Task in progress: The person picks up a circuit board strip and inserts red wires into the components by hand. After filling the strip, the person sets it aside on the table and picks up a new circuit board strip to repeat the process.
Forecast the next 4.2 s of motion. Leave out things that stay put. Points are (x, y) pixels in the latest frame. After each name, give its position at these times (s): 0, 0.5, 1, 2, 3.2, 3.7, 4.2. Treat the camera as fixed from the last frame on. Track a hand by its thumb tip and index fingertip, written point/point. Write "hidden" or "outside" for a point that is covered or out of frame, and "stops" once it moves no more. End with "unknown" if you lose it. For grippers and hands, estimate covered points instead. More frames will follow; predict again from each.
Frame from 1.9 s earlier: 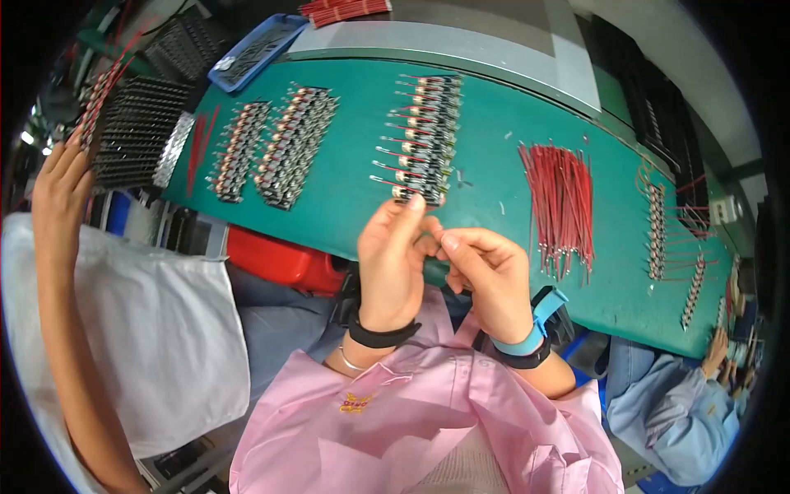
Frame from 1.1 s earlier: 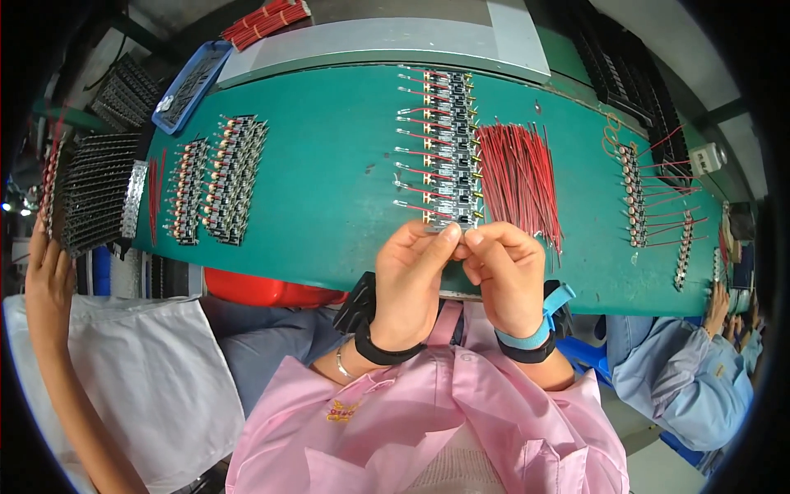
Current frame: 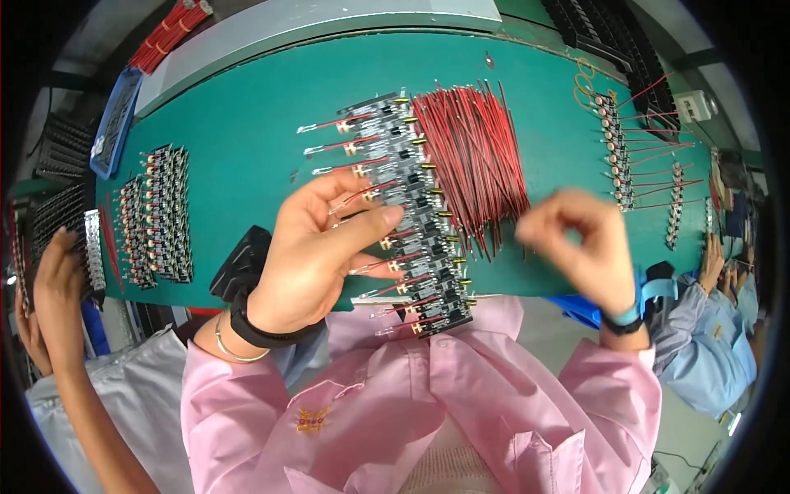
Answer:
circuit board strip: (417, 219) (422, 203) (422, 200) (422, 203) (440, 230) stops
red and black wire: hidden hidden (533, 158) (598, 101) (544, 138) (552, 146) (549, 139)
left hand: (393, 211)/(394, 182) (408, 203)/(405, 180) (403, 206)/(397, 180) (408, 215)/(399, 176) (434, 247)/(440, 212) stops
right hand: (527, 232)/(533, 230) (508, 180)/(510, 170) (530, 152)/(518, 118) (551, 122)/(555, 127) (480, 157)/(485, 160) (487, 162)/(489, 161) (493, 162)/(488, 150)

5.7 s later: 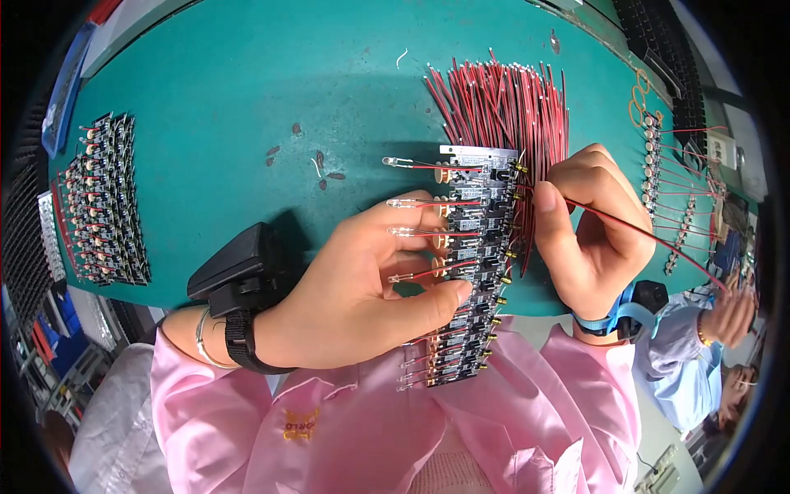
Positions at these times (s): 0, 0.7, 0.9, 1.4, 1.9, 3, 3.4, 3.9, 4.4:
circuit board strip: (474, 267) (464, 256) (463, 254) (460, 246) (461, 244) (470, 251) stops
red and black wire: (636, 228) (621, 168) (621, 165) (617, 149) (615, 140) (630, 161) (626, 165) (623, 168) (608, 168)
red and black wire: hidden hidden hidden (566, 172) (653, 140) (615, 166) (608, 198) (609, 223) (608, 232)
left hand: (473, 296)/(478, 244) (460, 270)/(455, 202) (463, 270)/(454, 194) (451, 257)/(448, 194) (450, 252)/(445, 191) (464, 265)/(461, 198) (463, 267)/(461, 199) (460, 268)/(458, 201) (457, 282)/(452, 197)
right hand: (538, 188)/(552, 195) (540, 171)/(554, 161) (545, 171)/(553, 168) (575, 176)/(572, 151) (652, 147)/(639, 132) (540, 181)/(545, 175) (527, 193)/(534, 189) (516, 196)/(532, 197) (511, 197)/(528, 203)

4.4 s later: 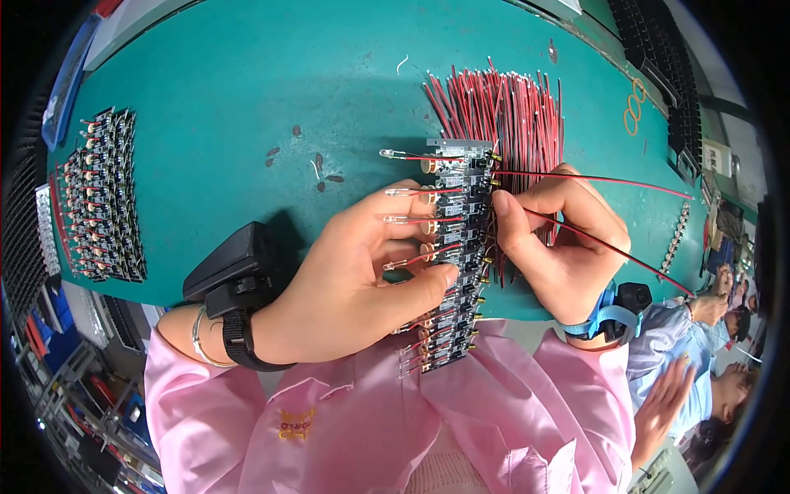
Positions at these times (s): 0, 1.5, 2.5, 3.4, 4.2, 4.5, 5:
red and black wire: (599, 178) hidden hidden (603, 149) (604, 154) (601, 152) (606, 165)
red and black wire: (597, 240) hidden hidden (603, 157) (604, 163) (601, 162) (606, 180)
red and black wire: hidden (564, 170) (642, 128) (605, 196) (598, 211) (599, 237) (598, 250)
right hand: (503, 204)/(520, 210) (569, 184)/(563, 161) (630, 132)/(615, 126) (538, 205)/(540, 179) (507, 216)/(515, 209) (511, 222)/(519, 214) (508, 219)/(521, 216)

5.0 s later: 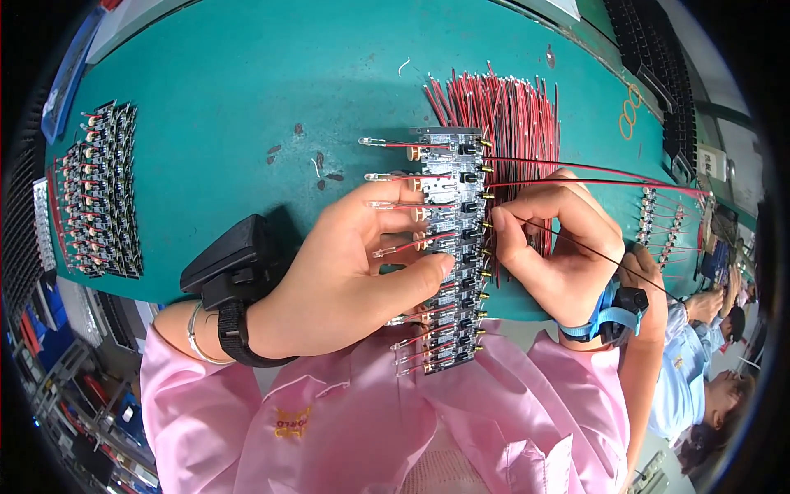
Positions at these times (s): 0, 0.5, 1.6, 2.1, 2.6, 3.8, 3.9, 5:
red and black wire: (601, 168) (604, 176) (592, 185) (589, 156) stops
red and black wire: (601, 183) (604, 194) (592, 209) (592, 180) stops
red and black wire: (592, 251) (598, 228) (588, 226) (593, 208) stops
red and black wire: hidden hidden hidden hidden (551, 199) (552, 196) (552, 196) (635, 149)
right hand: (505, 220)/(517, 217) (505, 226)/(513, 216) (503, 233)/(514, 228) (541, 208)/(548, 199) (541, 203)/(551, 168) (548, 203)/(552, 195) (547, 202)/(551, 192) (632, 188)/(629, 148)

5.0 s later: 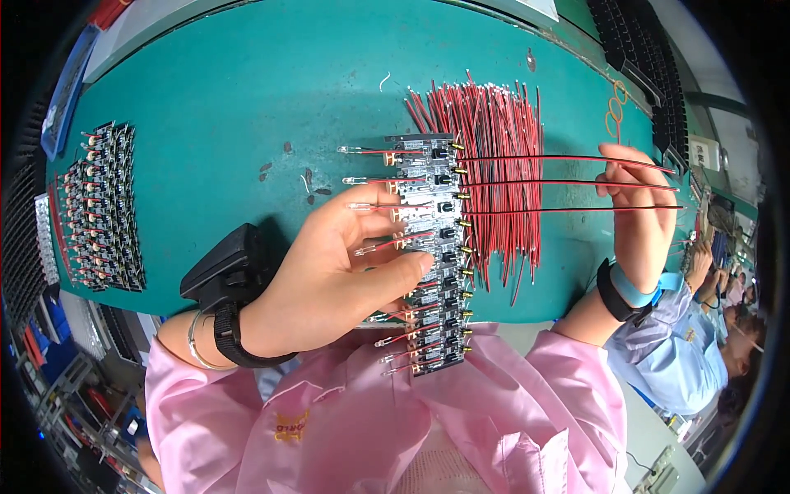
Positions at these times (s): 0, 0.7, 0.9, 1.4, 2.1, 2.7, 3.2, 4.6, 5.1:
red and black wire: (573, 157) (577, 155) (578, 153) (573, 140) (569, 143) (570, 146) (571, 149) hidden (572, 159)
red and black wire: (575, 182) (579, 181) (580, 179) (576, 166) (573, 167) (574, 170) (575, 175) hidden (575, 185)
red and black wire: (578, 209) (581, 207) (583, 206) (578, 193) (577, 195) (577, 198) (579, 203) hidden (580, 215)
red and black wire: (620, 143) (644, 148) (651, 149) (583, 211) (583, 234) (578, 255) (579, 252) (591, 262) (575, 276)
left hand: (428, 262)/(424, 205) (430, 262)/(426, 204) (428, 263)/(428, 207) (429, 253)/(424, 199) (428, 254)/(424, 198) (428, 260)/(418, 191) (431, 261)/(422, 191) unknown
right hand: (619, 182)/(614, 142) (629, 146)/(618, 142) (616, 152)/(610, 151) (500, 228)/(501, 218) (492, 232)/(501, 228) (489, 237)/(502, 233) (490, 234)/(502, 229) (495, 237)/(502, 225) (491, 246)/(494, 232)

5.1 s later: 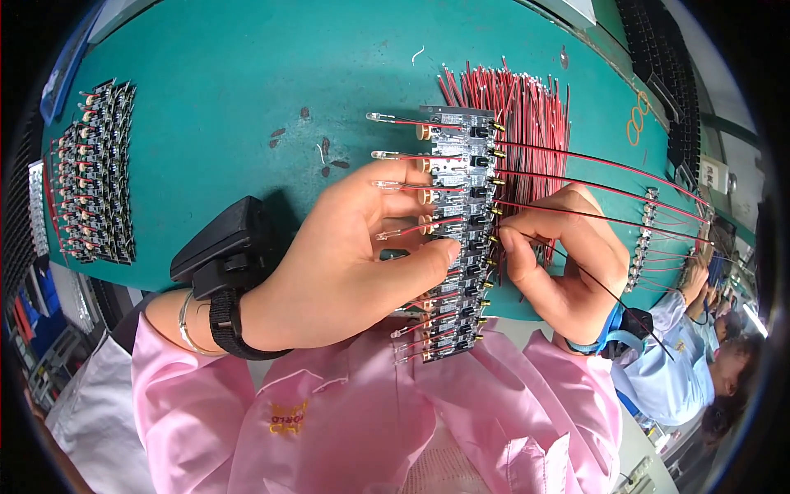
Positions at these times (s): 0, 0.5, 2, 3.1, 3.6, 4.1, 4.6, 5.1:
circuit board strip: (462, 237) (461, 235) (455, 232) (448, 217) (450, 218) stops
red and black wire: (607, 162) (604, 159) (601, 143) (588, 103) (590, 108) (593, 113) stops
red and black wire: (607, 188) (605, 185) (602, 168) (590, 128) (592, 132) (595, 138) stops
red and black wire: (610, 219) (607, 214) (603, 194) (592, 147) (594, 152) (598, 159) stops
red and black wire: (596, 279) (572, 294) (590, 198) (598, 152) (600, 157) (601, 165) stops
red and black wire: hidden hidden hidden (614, 181) (665, 165) (654, 153) (609, 187) (598, 218)
left hand: (454, 256)/(447, 174) (454, 254)/(446, 172) (448, 243)/(446, 177) (438, 217)/(433, 164) (439, 220)/(436, 164) (440, 224)/(438, 165) (446, 224)/(437, 162) (448, 223)/(440, 165)
right hand: (514, 239)/(520, 225) (515, 236)/(520, 224) (546, 217)/(554, 195) (613, 185)/(606, 162) (656, 166)/(640, 143) (619, 149)/(611, 149) (565, 206)/(555, 186) (515, 227)/(514, 212)

